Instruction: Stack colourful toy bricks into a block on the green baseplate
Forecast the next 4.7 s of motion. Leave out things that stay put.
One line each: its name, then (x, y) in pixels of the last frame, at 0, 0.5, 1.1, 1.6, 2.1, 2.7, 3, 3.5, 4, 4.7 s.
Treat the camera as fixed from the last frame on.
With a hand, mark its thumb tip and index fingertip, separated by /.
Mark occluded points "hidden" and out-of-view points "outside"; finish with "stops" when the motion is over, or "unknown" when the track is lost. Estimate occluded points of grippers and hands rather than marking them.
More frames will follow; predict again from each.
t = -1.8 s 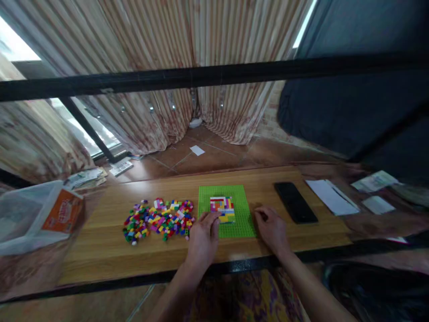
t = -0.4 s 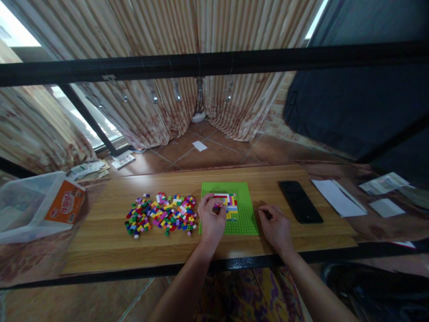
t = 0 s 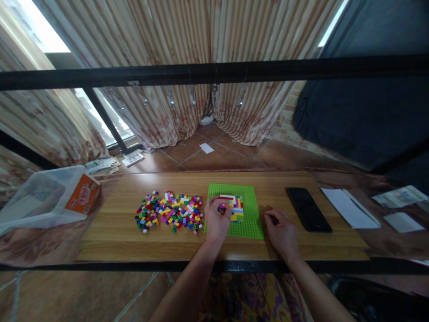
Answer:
left hand: (228, 207)/(228, 205) (226, 219)/(223, 207) (196, 228)/(200, 226) (196, 230)/(199, 225) (197, 228)/(199, 226) (232, 214)/(234, 215) (233, 210)/(236, 210) (231, 211)/(235, 208) (233, 209)/(236, 212) (233, 212)/(236, 215)

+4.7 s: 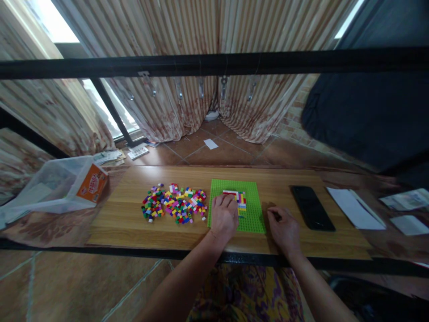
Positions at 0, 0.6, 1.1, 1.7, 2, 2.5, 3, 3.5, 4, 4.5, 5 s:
small blue toy brick: hidden hidden hidden (181, 223) (206, 220) hidden hidden hidden hidden hidden hidden
left hand: (236, 206)/(239, 209) (194, 226)/(200, 221) (176, 229)/(178, 222) (179, 227)/(181, 225) (205, 222)/(209, 223) (239, 207)/(243, 210) (239, 205)/(241, 208) (239, 205)/(242, 206) (238, 203)/(241, 205) (239, 203)/(241, 202) (239, 207)/(241, 206)

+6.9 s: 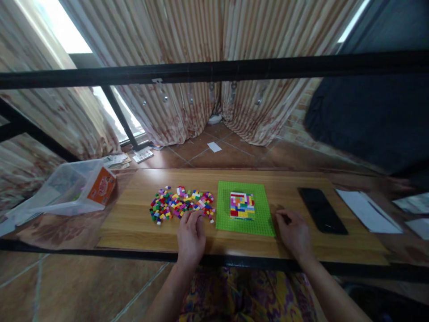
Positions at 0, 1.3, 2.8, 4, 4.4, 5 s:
left hand: (200, 217)/(204, 213) (248, 208)/(252, 206) (186, 229)/(188, 224) (222, 215)/(228, 216) (248, 207)/(255, 210) (250, 206)/(254, 205)

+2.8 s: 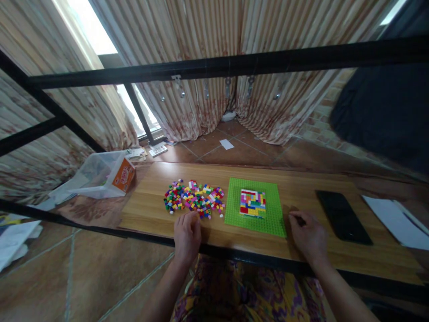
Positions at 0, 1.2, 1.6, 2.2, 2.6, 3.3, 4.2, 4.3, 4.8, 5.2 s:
left hand: (196, 220)/(198, 216) (232, 210)/(238, 211) (259, 204)/(266, 208) (261, 203)/(265, 204) (261, 203)/(264, 210) (261, 206)/(262, 205) (229, 220)/(235, 212) (216, 222)/(219, 217) (209, 221)/(209, 219) (212, 216)/(210, 217)

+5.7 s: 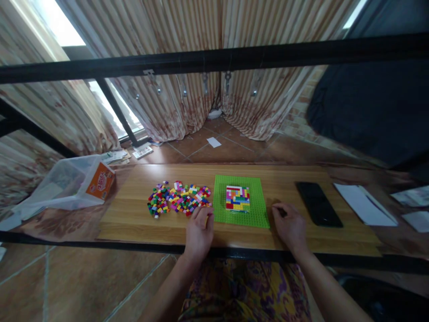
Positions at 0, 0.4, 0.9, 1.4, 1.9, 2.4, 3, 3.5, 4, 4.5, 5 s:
left hand: (211, 214)/(216, 214) (248, 204)/(254, 202) (248, 199)/(256, 194) (248, 200)/(255, 201) (253, 200)/(256, 200) (254, 203)/(252, 205) (251, 211)/(253, 203) (180, 192)/(179, 181) (143, 192)/(146, 188) (150, 191)/(151, 188) (149, 191)/(150, 190)
right hand: (275, 207)/(272, 208) (274, 206)/(271, 208) (275, 206)/(271, 208) (275, 206)/(272, 208) (275, 206)/(272, 209) (275, 206)/(272, 208) (274, 207)/(271, 209) (274, 206)/(272, 209) (266, 210)/(268, 207) (195, 188)/(192, 186) (193, 193)/(191, 194)

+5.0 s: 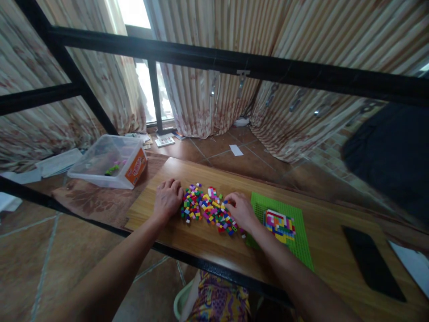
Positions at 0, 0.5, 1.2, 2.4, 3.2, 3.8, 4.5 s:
small blue toy brick: (226, 202) (244, 212) (298, 252) (293, 231) (291, 231) hidden hidden
right hand: (227, 204)/(224, 203) (246, 213)/(241, 210) (300, 253)/(293, 247) (298, 234)/(291, 235) (296, 235)/(288, 235) (309, 243)/(302, 236) (241, 235)/(233, 233)

